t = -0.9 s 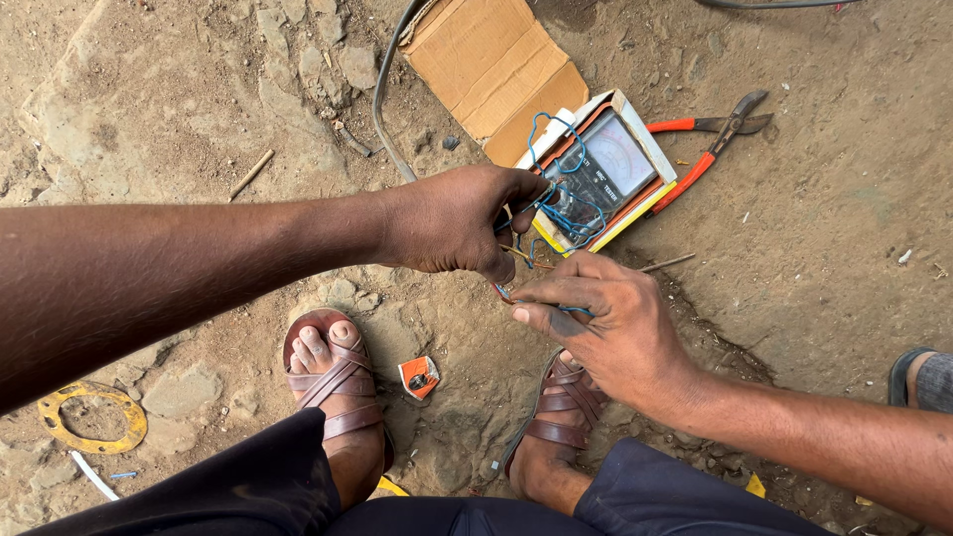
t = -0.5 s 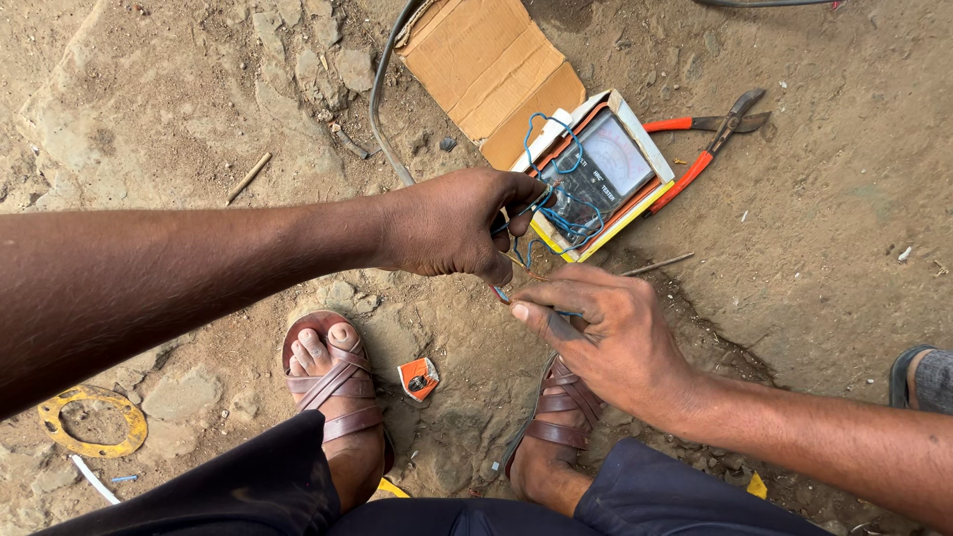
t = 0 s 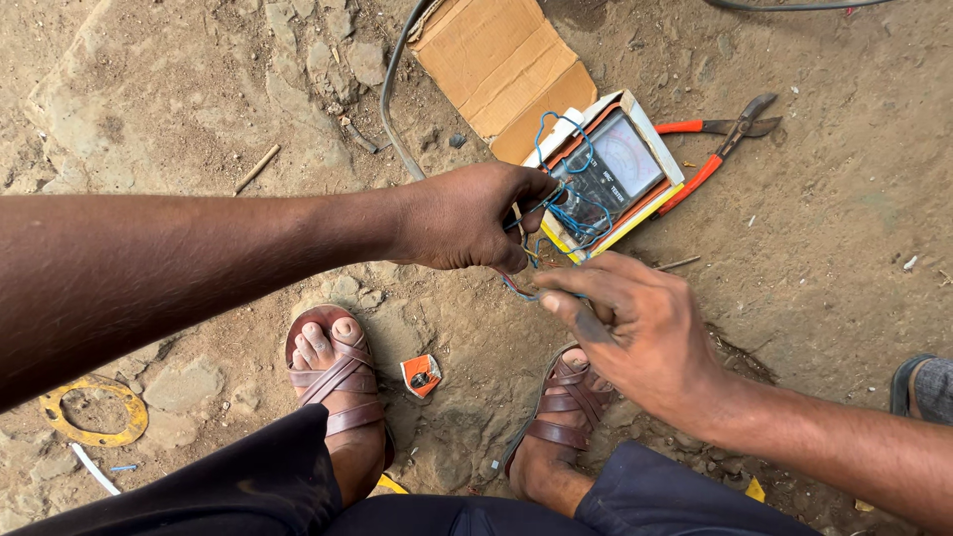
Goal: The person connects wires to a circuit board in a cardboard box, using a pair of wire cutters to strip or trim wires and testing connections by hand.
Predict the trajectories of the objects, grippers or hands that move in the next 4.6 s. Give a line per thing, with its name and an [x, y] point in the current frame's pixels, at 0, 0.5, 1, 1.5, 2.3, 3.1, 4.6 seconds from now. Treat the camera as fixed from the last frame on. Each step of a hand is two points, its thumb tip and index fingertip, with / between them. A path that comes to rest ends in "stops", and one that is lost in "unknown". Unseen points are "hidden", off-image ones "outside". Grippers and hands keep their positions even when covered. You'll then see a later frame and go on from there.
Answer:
multimeter in open cardboard box: [600, 174] [600, 174] [600, 174] [600, 174] [600, 174] [600, 174] [591, 141]
grey electrical cable: [384, 112] [387, 107] [385, 106] [387, 106] [385, 100] [386, 95] outside
long blue test wire: [536, 296] [546, 291] [551, 296] [555, 275] [576, 247] [590, 286] [603, 226]
looped blue test wire: [543, 158] [545, 154] [545, 153] [547, 154] [543, 155] [540, 155] [539, 120]
left hand: [513, 269]/[524, 229] [514, 266]/[538, 222] [508, 264]/[548, 213] [508, 268]/[529, 231] [507, 278]/[524, 243] [502, 289]/[522, 251] [502, 245]/[524, 217]
right hand: [550, 310]/[543, 275] [522, 316]/[532, 282] [525, 309]/[538, 292] [591, 279]/[585, 265] [594, 212]/[596, 198] [583, 231]/[573, 237] [617, 175]/[600, 183]

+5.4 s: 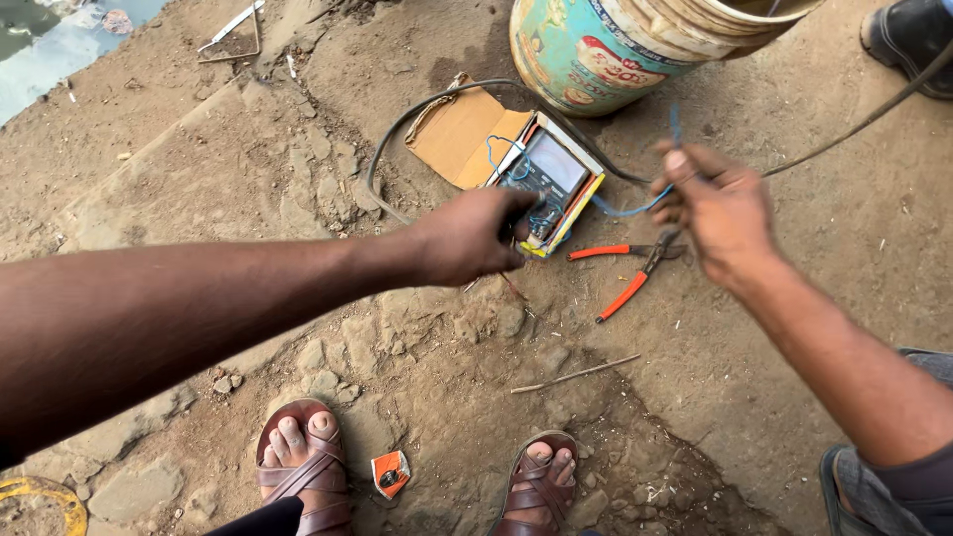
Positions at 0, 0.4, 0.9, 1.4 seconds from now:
long blue test wire: [625, 211] [720, 175] [690, 145] hidden
left hand: [513, 261]/[533, 204] [493, 278]/[512, 219] [531, 227]/[517, 232] [524, 207]/[507, 232]
right hand: [669, 161]/[658, 150] [913, 23]/[894, 43] outside/[825, 12] unknown

